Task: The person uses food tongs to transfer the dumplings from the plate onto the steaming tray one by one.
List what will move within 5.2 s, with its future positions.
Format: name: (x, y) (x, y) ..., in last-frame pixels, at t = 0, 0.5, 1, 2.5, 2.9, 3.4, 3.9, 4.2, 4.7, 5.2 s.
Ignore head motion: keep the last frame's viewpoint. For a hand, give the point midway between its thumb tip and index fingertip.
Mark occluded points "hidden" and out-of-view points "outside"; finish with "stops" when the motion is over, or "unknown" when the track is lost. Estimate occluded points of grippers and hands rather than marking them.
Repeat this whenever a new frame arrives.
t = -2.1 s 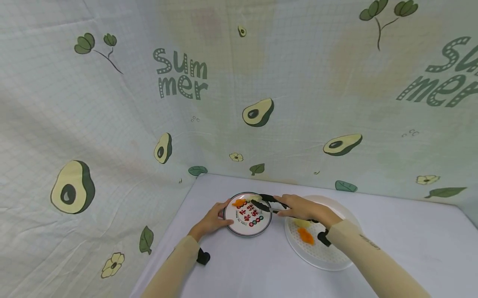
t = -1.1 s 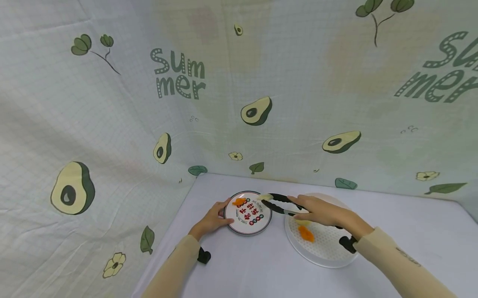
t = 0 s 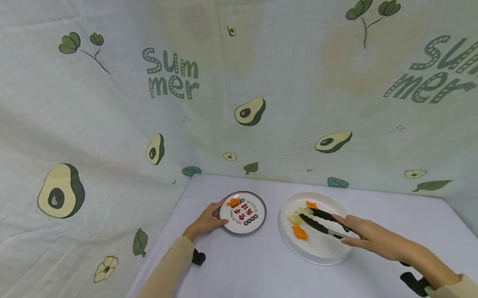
black and steel food tongs: (332, 225) (344, 236) (344, 238) (326, 211) (305, 203) (282, 198) (267, 199) (261, 201) (257, 202) (256, 202)
pale yellow dumpling: (304, 212) (317, 223) stops
right hand: (339, 230) (352, 243) (350, 245) (332, 216) (309, 207) (285, 201) (270, 201) (264, 203) (259, 205) (257, 206)

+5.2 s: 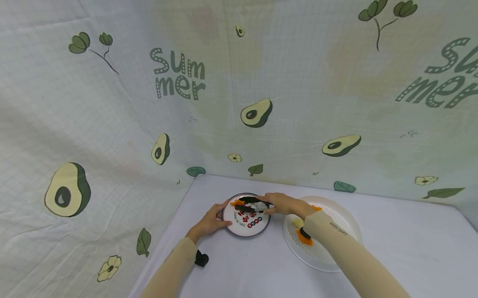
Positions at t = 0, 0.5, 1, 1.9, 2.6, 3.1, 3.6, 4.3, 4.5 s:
black and steel food tongs: (261, 205) (262, 205) (263, 205) (292, 211) (321, 219) (355, 228) (362, 231) stops
orange dumpling: (238, 203) (239, 201) (240, 201) (262, 204) (291, 210) (322, 214) (331, 218) (331, 223) (332, 224)
right hand: (262, 208) (264, 208) (266, 210) (295, 215) (330, 224) (362, 234) (370, 239) stops

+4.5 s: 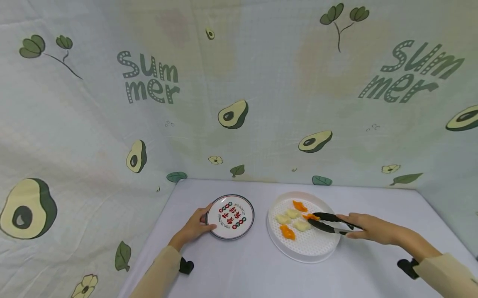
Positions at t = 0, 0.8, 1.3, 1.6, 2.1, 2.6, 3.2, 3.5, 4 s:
black and steel food tongs: (339, 224) (337, 220) (317, 214) (299, 214) (263, 220) (246, 225) (241, 227) stops
right hand: (346, 230) (344, 224) (325, 217) (305, 215) (268, 221) (249, 228) (244, 230) stops

